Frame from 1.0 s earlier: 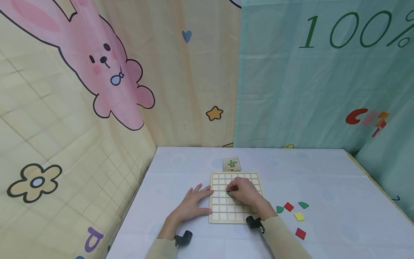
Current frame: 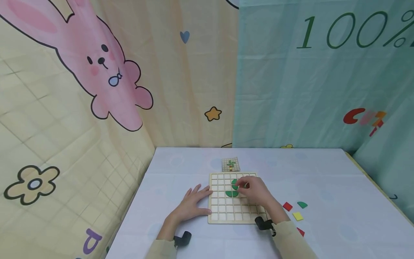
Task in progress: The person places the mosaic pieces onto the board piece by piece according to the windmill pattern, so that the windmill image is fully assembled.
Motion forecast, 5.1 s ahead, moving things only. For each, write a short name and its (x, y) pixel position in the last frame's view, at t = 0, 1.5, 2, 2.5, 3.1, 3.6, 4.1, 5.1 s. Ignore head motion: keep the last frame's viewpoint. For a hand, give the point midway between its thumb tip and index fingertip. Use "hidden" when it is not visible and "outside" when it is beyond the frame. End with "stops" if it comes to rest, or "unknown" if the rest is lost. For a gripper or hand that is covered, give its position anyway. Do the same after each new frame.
right hand: (235, 189) (267, 196) (273, 206) (276, 211) stops

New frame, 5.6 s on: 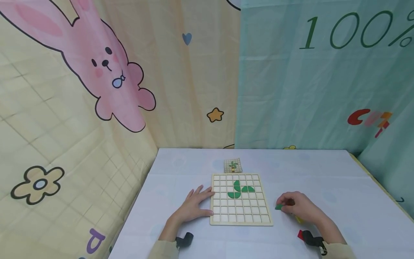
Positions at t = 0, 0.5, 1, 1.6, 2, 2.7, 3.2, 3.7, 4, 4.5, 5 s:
green quarter-circle tile: (279, 206) (280, 201) (280, 198) (274, 196) (271, 194) (267, 192) (263, 192) (257, 191) (253, 191) (248, 191) (246, 194)
right hand: (280, 209) (280, 202) (279, 196) (273, 196) (270, 193) (264, 193) (261, 194) (257, 191) (254, 191) (248, 192) (245, 193)

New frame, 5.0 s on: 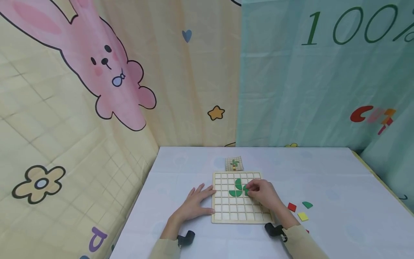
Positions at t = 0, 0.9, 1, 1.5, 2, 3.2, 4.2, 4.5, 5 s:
right hand: (246, 191) (245, 194) (245, 194) (245, 193) (250, 191) (278, 189) (306, 195) (307, 200) (305, 203)

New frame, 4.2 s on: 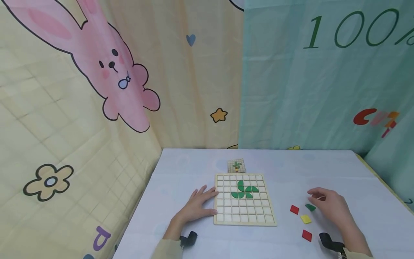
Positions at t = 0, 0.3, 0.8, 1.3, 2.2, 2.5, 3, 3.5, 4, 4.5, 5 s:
green quarter-circle tile: (310, 207) (310, 207) (309, 205) (309, 205) (306, 204) (303, 203) (297, 201) (291, 199) (284, 195) (281, 192) (274, 190)
right hand: (309, 197) (309, 202) (308, 205) (308, 207) (304, 205) (302, 203) (297, 201) (291, 199) (284, 196) (278, 190) (272, 189)

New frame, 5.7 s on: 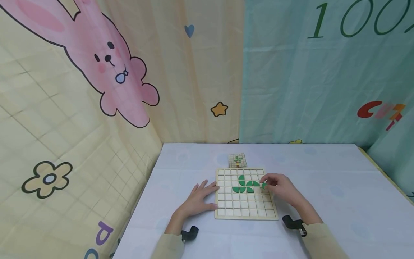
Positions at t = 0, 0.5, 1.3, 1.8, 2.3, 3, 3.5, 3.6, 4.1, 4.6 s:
green quarter-circle tile: (264, 186) (258, 188) (252, 193) stops
right hand: (262, 186) (257, 189) (251, 193) (251, 195) (251, 197) (251, 197) (251, 197) (251, 197) (257, 192) (268, 189)

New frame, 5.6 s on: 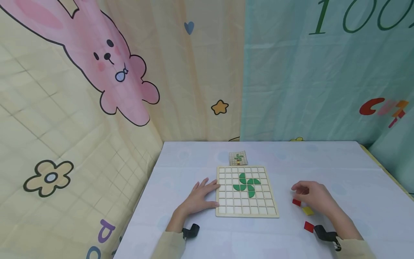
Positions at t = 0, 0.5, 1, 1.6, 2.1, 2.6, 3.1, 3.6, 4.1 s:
red square tile: (297, 202) (296, 201) (296, 201) (295, 201) (294, 202) (290, 199) (282, 194) (272, 191) (259, 188)
right hand: (292, 195) (294, 201) (295, 202) (293, 203) (293, 203) (289, 200) (280, 194) (269, 190) (257, 186)

